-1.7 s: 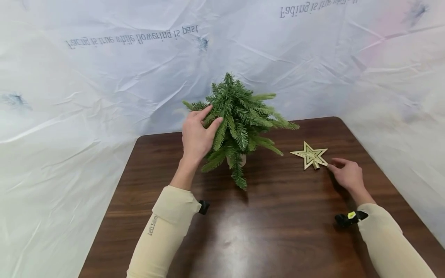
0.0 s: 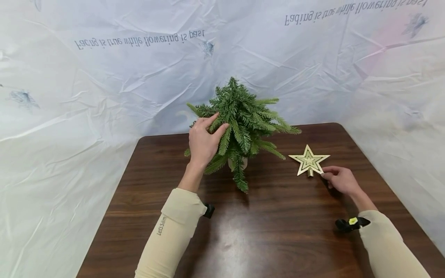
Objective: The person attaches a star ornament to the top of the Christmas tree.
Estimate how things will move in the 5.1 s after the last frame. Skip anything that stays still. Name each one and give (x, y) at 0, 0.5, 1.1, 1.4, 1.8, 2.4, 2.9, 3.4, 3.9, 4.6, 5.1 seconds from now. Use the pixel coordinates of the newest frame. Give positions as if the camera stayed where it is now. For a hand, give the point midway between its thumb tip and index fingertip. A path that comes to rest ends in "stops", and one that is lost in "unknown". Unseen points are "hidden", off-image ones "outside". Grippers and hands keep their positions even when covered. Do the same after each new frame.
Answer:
gold star tree topper: (309, 161) (311, 159) (310, 159) (313, 156) (313, 150) (320, 134) (329, 103) (308, 80) (289, 71) (268, 56) (255, 49)
right hand: (326, 173) (325, 174) (324, 175) (324, 172) (325, 166) (333, 151) (341, 122) (322, 100) (304, 90) (284, 78) (271, 71)

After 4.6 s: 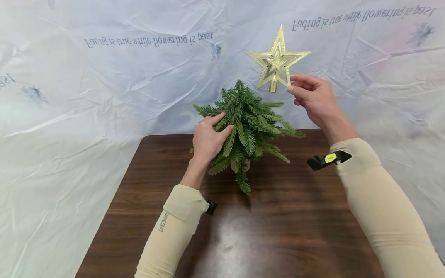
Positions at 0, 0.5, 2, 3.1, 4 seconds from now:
gold star tree topper: (277, 60) (265, 54) (239, 51) (239, 65) (239, 66)
right hand: (291, 82) (278, 75) (254, 69) (256, 82) (256, 81)

